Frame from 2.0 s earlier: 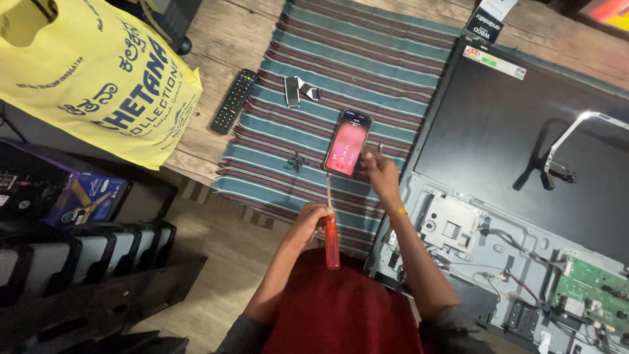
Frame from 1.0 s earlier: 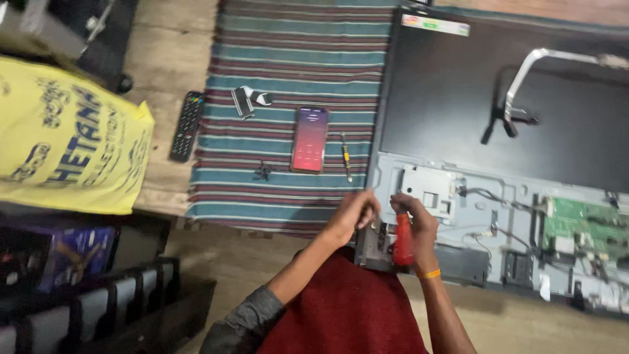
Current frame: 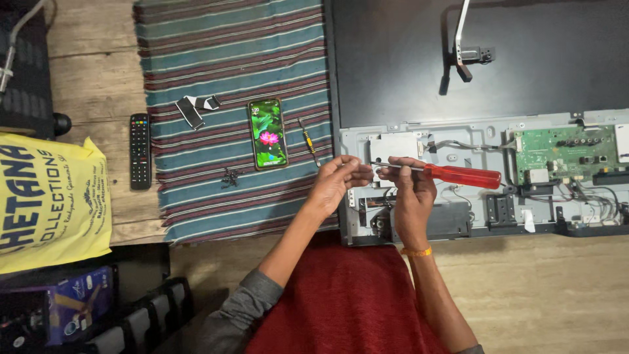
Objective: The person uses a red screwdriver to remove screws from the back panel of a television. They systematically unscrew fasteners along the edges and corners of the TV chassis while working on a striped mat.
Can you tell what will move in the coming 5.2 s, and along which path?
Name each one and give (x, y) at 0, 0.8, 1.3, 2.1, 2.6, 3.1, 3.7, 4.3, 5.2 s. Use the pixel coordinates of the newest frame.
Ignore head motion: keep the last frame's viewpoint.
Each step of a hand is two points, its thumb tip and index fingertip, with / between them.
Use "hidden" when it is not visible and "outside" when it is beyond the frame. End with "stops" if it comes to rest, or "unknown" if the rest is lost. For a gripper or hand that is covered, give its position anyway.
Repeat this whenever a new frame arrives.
red-handled screwdriver: (442, 173) (266, 112) (180, 83) (423, 120) (430, 132) (461, 21) outside outside outside
smartphone: (267, 134) (249, 137) (162, 105) (114, 94) stops
left hand: (354, 161)/(359, 162) (254, 183)/(256, 180) (260, 207)/(263, 203) (325, 127)/(336, 132) (353, 121)/(357, 131) (336, 97)/(345, 95) (332, 86)/(336, 89) (333, 81)/(337, 85) (332, 81)/(336, 84)
right hand: (406, 167)/(399, 161) (268, 131)/(267, 138) (186, 98)/(183, 106) (381, 128)/(377, 122) (390, 131)/(390, 123) (422, 25)/(417, 20) outside outside outside

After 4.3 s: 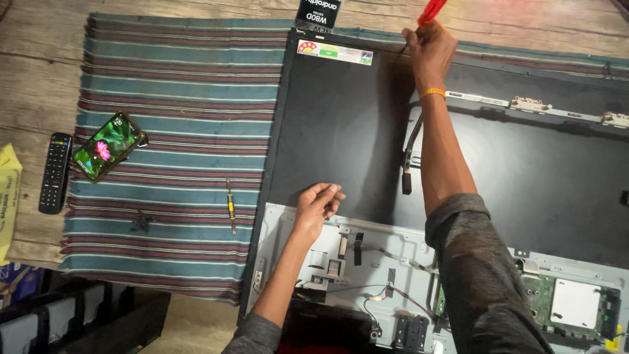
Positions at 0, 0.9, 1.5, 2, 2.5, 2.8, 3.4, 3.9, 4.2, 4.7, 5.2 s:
red-handled screwdriver: (429, 15) (434, 14) (439, 34) (377, 162) (376, 164) (379, 166) (319, 22) (308, 28) (302, 30) (292, 33) (251, 125)
left hand: (334, 187)/(338, 190) (334, 187)/(338, 190) (320, 178)/(327, 186) (309, 174)/(316, 184) (313, 176)/(322, 184) (303, 172)/(321, 191) (317, 170)/(313, 184) stops
right hand: (409, 34)/(419, 33) (412, 32)/(411, 29) (399, 50)/(403, 50) (337, 173)/(337, 172) (337, 178)/(337, 176) (337, 178)/(336, 175) (305, 43)/(303, 42) (299, 40)/(300, 39) (294, 41)/(296, 38) (302, 44)/(295, 21) (261, 102)/(247, 95)

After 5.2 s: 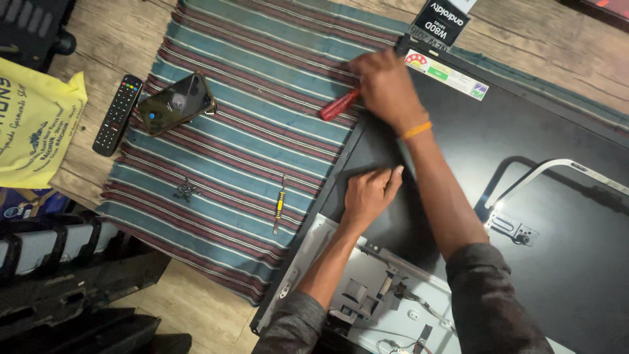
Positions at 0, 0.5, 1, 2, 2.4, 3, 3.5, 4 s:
red-handled screwdriver: (346, 101) (427, 19) (446, 62) (480, 140) (467, 159) (471, 162) (472, 165) (477, 169)
left hand: (400, 170)/(391, 181) (402, 170)/(391, 181) (401, 169)/(391, 183) (390, 164)/(378, 149) (394, 167)/(390, 157) (394, 169)/(395, 158) (395, 169)/(396, 158) (397, 170)/(397, 163)
right hand: (367, 81)/(355, 69) (419, 33)/(435, 15) (451, 16)/(458, 15) (480, 135)/(551, 131) (474, 157)/(530, 150) (479, 158)/(535, 152) (479, 162)/(536, 159) (483, 167)/(541, 165)

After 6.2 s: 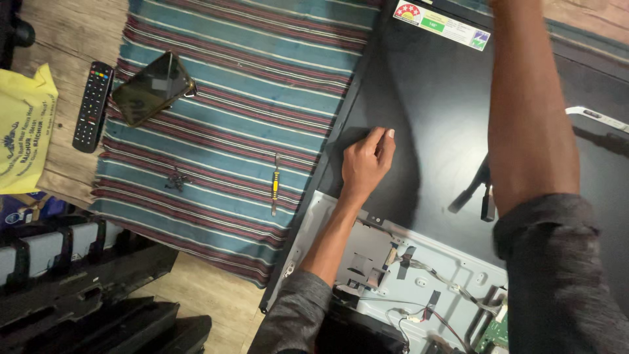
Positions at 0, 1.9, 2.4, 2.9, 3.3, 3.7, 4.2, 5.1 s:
red-handled screwdriver: hidden hidden hidden outside (492, 242) (518, 302) outside outside
left hand: (392, 132)/(387, 139) (387, 137)/(382, 147) (388, 133)/(383, 145) (388, 136)/(383, 144) (369, 142)/(372, 137) (393, 226)/(399, 221) (427, 353)/(446, 350) outside

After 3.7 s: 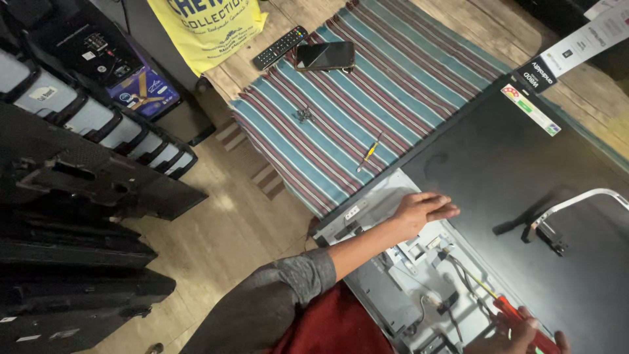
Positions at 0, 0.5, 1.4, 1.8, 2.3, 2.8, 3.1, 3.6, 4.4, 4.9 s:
red-handled screwdriver: (503, 305) outside outside outside outside outside outside outside outside outside
left hand: (440, 200)/(445, 201) (429, 281)/(444, 286) outside outside outside outside outside outside outside outside
right hand: (531, 320)/(561, 330) outside outside outside outside outside outside outside outside outside

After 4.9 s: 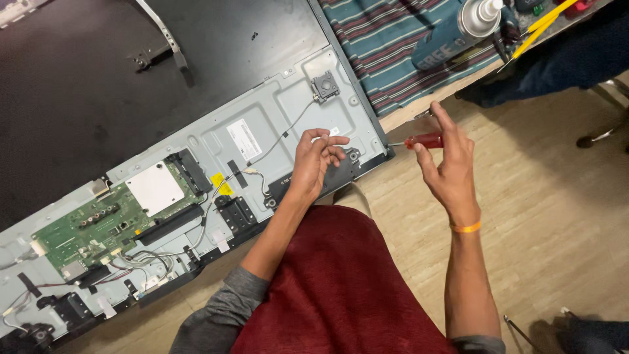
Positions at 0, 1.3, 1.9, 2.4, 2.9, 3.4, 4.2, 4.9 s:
red-handled screwdriver: (416, 143) (414, 138) (418, 139) (410, 139) (449, 137) (432, 143) (430, 140) (401, 133)
left hand: (324, 136)/(329, 133) (326, 134)/(333, 142) (334, 142)/(336, 136) (336, 143)/(338, 138) (328, 138)/(336, 137) (327, 138)/(336, 137) (326, 139)/(339, 140) (334, 140)/(346, 142)
right hand: (404, 141)/(432, 106) (407, 132)/(423, 111) (406, 133)/(436, 106) (401, 139)/(421, 112) (458, 136)/(502, 126) (438, 138)/(469, 121) (434, 135)/(457, 118) (403, 133)/(407, 124)

